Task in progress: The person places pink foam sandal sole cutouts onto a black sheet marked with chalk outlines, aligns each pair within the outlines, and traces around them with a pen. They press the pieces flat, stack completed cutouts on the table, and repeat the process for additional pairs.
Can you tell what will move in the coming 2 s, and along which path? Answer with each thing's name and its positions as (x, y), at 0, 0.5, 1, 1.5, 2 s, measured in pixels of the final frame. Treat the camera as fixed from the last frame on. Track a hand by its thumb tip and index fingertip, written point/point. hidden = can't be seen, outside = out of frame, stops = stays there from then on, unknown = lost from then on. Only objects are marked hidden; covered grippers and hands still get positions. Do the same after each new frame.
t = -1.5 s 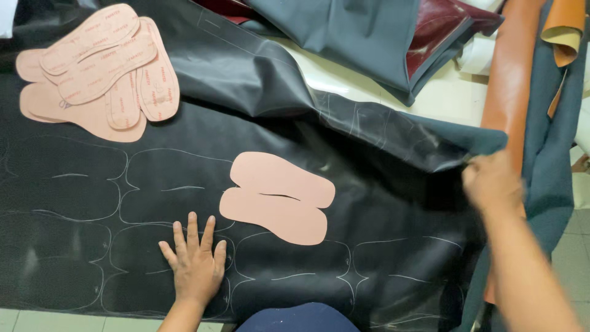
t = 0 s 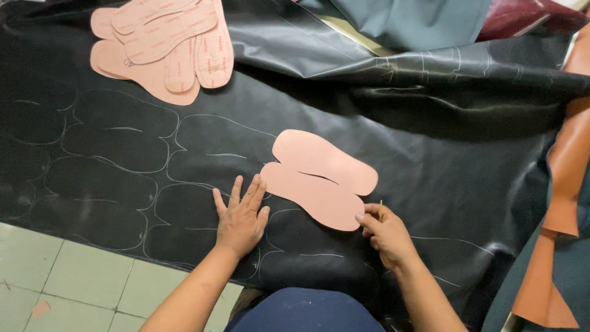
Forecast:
pink double-sole template: (319, 179) (341, 179) (336, 179) stops
thin yellow pen: (381, 209) (408, 212) (402, 209) (401, 214) (398, 214)
left hand: (267, 210)/(263, 181) (283, 205)/(279, 183) (282, 203)/(281, 187) (281, 203)/(279, 188) (280, 202)/(273, 188)
right hand: (358, 215)/(357, 211) (387, 210)/(392, 205) (382, 210)/(388, 200) stops

